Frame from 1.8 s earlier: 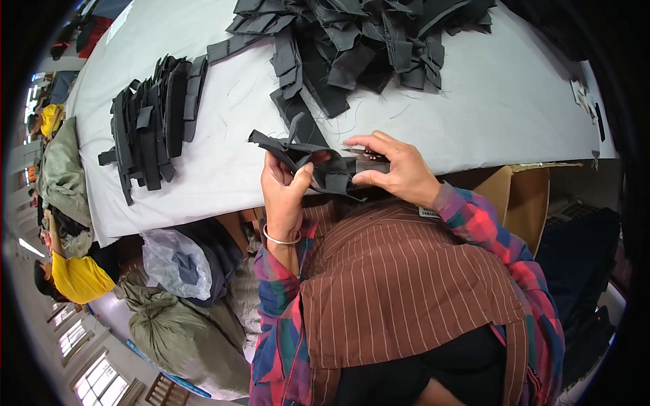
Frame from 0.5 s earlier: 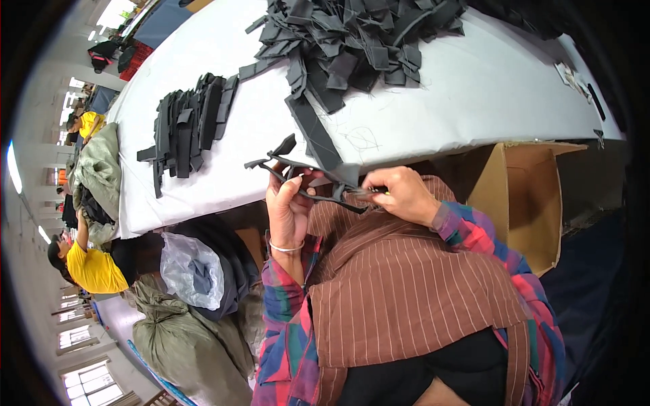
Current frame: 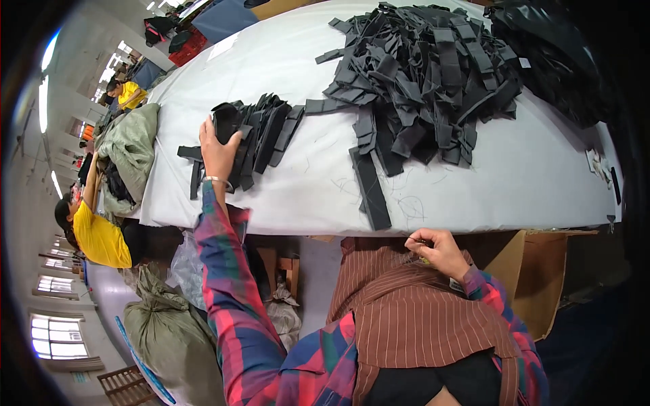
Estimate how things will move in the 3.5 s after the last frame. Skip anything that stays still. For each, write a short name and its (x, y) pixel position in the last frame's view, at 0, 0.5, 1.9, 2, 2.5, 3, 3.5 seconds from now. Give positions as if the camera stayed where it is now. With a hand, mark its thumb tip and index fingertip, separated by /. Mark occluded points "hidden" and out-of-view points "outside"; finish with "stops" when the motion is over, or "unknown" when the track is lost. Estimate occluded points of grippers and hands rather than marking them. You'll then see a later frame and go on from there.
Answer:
dark gray fabric strap: (225, 127) (262, 132) stops
dark gray fabric strap: (371, 189) (375, 190) (374, 201) (374, 201) (372, 210) (379, 215) (389, 223)
thread snips with yellow-green ribbon: (425, 243) (417, 210) (391, 183) (390, 186) (402, 188) (404, 198) (410, 179)
left hand: (241, 133)/(217, 116) (385, 190)/(361, 161) (364, 223)/(360, 195) (364, 223)/(359, 195) (377, 225)/(364, 211) (377, 216)/(373, 204) (381, 221)/(386, 212)
right hand: (410, 244)/(410, 243) (409, 216)/(408, 208) (383, 185)/(388, 183) (385, 188)/(388, 184) (395, 190)/(394, 187) (400, 201)/(399, 191) (407, 181)/(408, 175)

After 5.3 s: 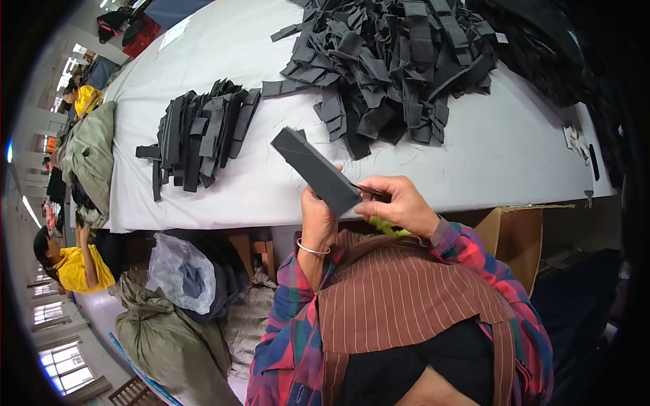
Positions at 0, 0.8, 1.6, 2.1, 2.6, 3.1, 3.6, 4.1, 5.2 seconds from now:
dark gray fabric strap: (316, 171) (324, 172) (344, 186) (359, 188) (357, 211) (353, 209) stops
thread snips with yellow-green ribbon: (372, 192) (363, 182) (375, 178) (378, 156) (372, 169) (371, 178) (366, 174) (366, 177) (372, 193)
left hand: (343, 187)/(338, 174) (343, 200)/(352, 191) (352, 198)/(363, 195) (342, 195)/(328, 170) (342, 201)/(330, 176) (335, 191)/(353, 184) (337, 188)/(350, 183) (340, 188)/(351, 181) (333, 186)/(336, 187)
right hand: (356, 209)/(354, 195) (362, 186)/(356, 173) (364, 182)/(364, 178) (360, 165)/(366, 165) (357, 176)/(355, 170) (363, 186)/(359, 177) (368, 177)/(364, 166) (369, 179)/(365, 170) (368, 199)/(368, 186)

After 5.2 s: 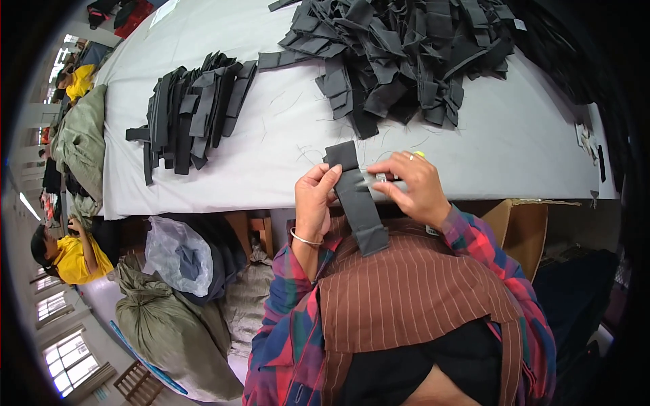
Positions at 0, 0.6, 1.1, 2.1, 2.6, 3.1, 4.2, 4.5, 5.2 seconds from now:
dark gray fabric strap: (356, 198) (357, 201) (354, 201) (356, 191) (352, 185) (358, 186) (351, 178) stops
thread snips with yellow-green ribbon: (380, 178) (378, 180) (362, 205) (381, 209) (390, 197) (372, 220) (383, 172) (371, 174) (373, 178)
left hand: (337, 167)/(339, 168) (335, 169)/(335, 171) (335, 170)/(336, 173) (345, 192)/(348, 188) (343, 189)/(351, 181) (338, 186)/(352, 178) (355, 190)/(356, 176) (359, 194)/(359, 181) (361, 198)/(361, 183)
right hand: (375, 184)/(376, 170) (377, 183)/(378, 177) (361, 209)/(361, 196) (374, 210)/(366, 208) (373, 203)/(367, 197) (374, 207)/(363, 203) (375, 178)/(378, 171) (370, 180)/(370, 169) (370, 182)/(368, 172)

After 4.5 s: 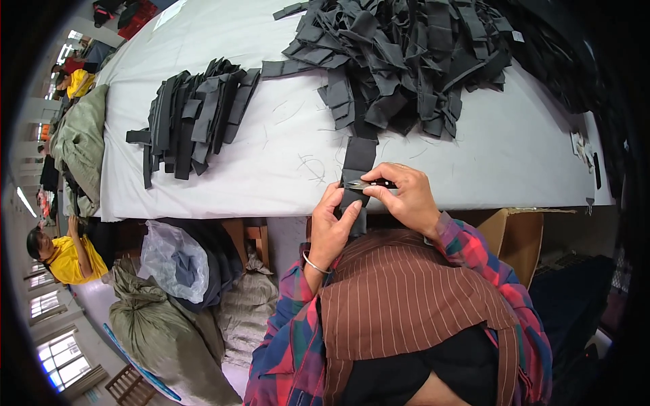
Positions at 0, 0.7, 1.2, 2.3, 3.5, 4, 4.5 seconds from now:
dark gray fabric strap: (355, 185) (356, 187) (357, 187) (333, 176) (319, 187) (323, 181) (331, 180)
thread snips with yellow-green ribbon: (371, 185) (372, 188) (384, 182) (373, 229) (379, 200) (369, 189) hidden
left hand: (359, 204)/(358, 191) (360, 208)/(360, 193) (361, 206)/(361, 194) (320, 185)/(317, 168) (336, 194)/(292, 157) (339, 198)/(290, 157) (349, 200)/(300, 158)
right hand: (369, 190)/(370, 179) (370, 193)/(368, 182) (374, 187)/(375, 176) (377, 219)/(368, 218) (374, 203)/(367, 196) (373, 194)/(367, 180) (365, 186)/(365, 181)

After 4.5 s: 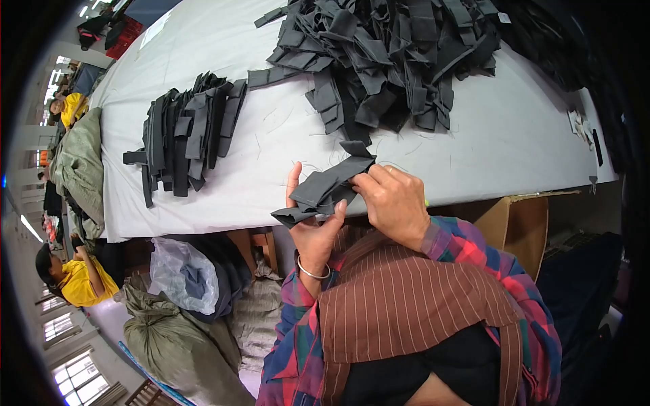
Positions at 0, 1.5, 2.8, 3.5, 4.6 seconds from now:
dark gray fabric strap: (325, 186) (318, 189) (355, 214) (354, 217) (365, 218)
thread snips with yellow-green ribbon: hidden (364, 186) (370, 185) (369, 191) (359, 169)
left hand: (345, 204)/(292, 166) (340, 198)/(299, 163) (345, 205)/(338, 178) (346, 208)/(337, 179) (358, 209)/(343, 174)
right hand: (360, 188)/(359, 183) (369, 192)/(366, 185) (374, 190)/(371, 177) (376, 192)/(372, 184) (361, 171)/(360, 162)

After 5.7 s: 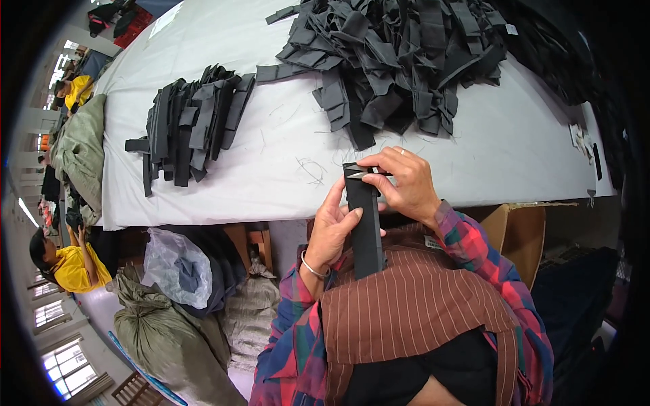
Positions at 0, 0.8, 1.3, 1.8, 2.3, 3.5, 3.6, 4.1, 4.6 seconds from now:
dark gray fabric strap: (365, 220) (367, 221) (361, 220) (357, 211) (363, 216) (350, 208) (351, 208) (359, 215) (352, 212)
thread snips with yellow-green ribbon: (367, 172) (373, 168) (385, 223) (377, 224) (364, 204) (359, 200) (359, 200) (383, 173) (391, 194)
left hand: (360, 208)/(351, 171) (362, 209)/(352, 173) (357, 209)/(356, 186) (356, 211)/(343, 183) (362, 215)/(351, 184) (358, 213)/(350, 188) (356, 214)/(349, 189) (359, 213)/(355, 198) (348, 207)/(339, 180)
right hand: (368, 176)/(366, 164) (373, 169)/(373, 159) (384, 217)/(379, 210) (375, 225)/(369, 212) (366, 208)/(366, 197) (370, 206)/(367, 202) (370, 204)/(367, 197) (369, 178)/(370, 172) (384, 198)/(383, 187)

